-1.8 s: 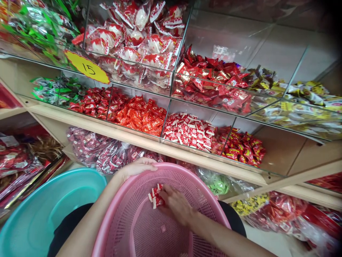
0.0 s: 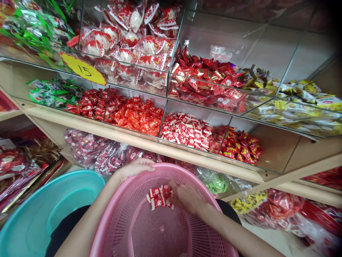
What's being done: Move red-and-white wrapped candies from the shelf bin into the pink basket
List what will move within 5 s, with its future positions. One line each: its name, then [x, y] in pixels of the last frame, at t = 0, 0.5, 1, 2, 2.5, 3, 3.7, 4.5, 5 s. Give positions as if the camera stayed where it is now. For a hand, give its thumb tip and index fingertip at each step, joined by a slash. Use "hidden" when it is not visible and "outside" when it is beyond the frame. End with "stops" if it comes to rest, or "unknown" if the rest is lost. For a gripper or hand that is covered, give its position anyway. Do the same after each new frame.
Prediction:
pink plastic basket: [161, 218] [161, 218] [160, 218] [158, 208] [157, 203] [162, 199] [160, 201] stops
bunch of red-and-white wrapped candies: [160, 197] [160, 197] [160, 191] [158, 194] [161, 200] [168, 196] [167, 195] [166, 195] [167, 192]
red-and-white wrapped candy: hidden hidden hidden hidden hidden [198, 130] [167, 179] [162, 185] hidden
right hand: [170, 199]/[170, 190] [168, 206]/[170, 200] [148, 219]/[149, 209] [156, 200]/[154, 179] [200, 131]/[202, 132] [198, 135]/[199, 136] [170, 182]/[170, 183] [161, 180]/[161, 176] [191, 137]/[196, 140]

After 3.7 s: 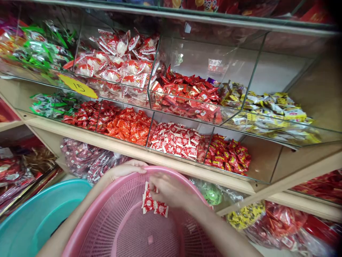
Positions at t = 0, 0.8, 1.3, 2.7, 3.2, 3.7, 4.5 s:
pink plastic basket: [144, 212] [142, 215] [144, 214] [142, 220] [143, 218] [144, 217] [145, 221]
red-and-white wrapped candy: [152, 189] [148, 195] hidden hidden hidden hidden hidden
red-and-white wrapped candy: hidden hidden [183, 147] [157, 191] [158, 194] hidden hidden
right hand: [156, 192]/[154, 193] [147, 190]/[147, 186] [178, 147]/[183, 150] [158, 197]/[157, 189] [156, 187]/[156, 184] [187, 154]/[185, 155] [193, 150]/[192, 156]

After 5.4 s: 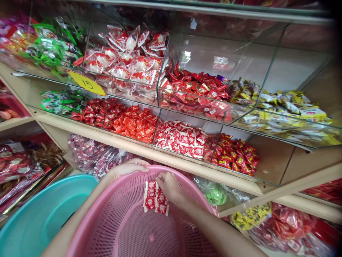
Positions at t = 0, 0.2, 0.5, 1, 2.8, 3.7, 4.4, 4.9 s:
red-and-white wrapped candy: hidden hidden hidden hidden [170, 146] [157, 186] [159, 188] hidden
right hand: [159, 178]/[159, 186] [160, 178]/[160, 181] [159, 173]/[158, 176] [156, 185]/[155, 185] [166, 151]/[166, 142] [157, 177]/[157, 183] [160, 182]/[156, 180] [161, 212]/[161, 209]

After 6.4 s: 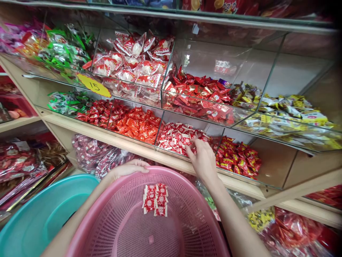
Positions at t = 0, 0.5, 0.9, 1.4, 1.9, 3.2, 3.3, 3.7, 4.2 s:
red-and-white wrapped candy: hidden [188, 144] [189, 145] [162, 194] [158, 201] hidden hidden hidden hidden
right hand: [187, 145]/[188, 143] [187, 143]/[190, 143] [188, 145]/[191, 145] [166, 207]/[165, 205] [162, 206]/[158, 201] [161, 206]/[159, 203] [162, 204]/[159, 202] [161, 203]/[159, 203] [177, 162]/[177, 164]

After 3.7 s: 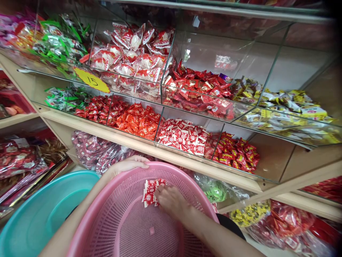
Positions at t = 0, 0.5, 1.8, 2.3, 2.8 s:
red-and-white wrapped candy: hidden hidden [198, 147] [157, 183] hidden
right hand: [161, 197]/[159, 197] [176, 157]/[177, 159] [200, 148]/[201, 145] [156, 188]/[155, 180] [139, 223]/[133, 204]

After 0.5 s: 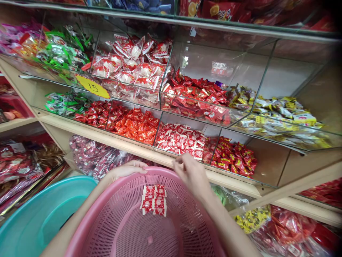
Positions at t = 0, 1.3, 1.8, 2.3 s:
red-and-white wrapped candy: hidden [197, 151] [156, 189] hidden
right hand: [175, 162]/[176, 164] [198, 152]/[200, 150] [155, 194]/[154, 185] [138, 231]/[131, 211]

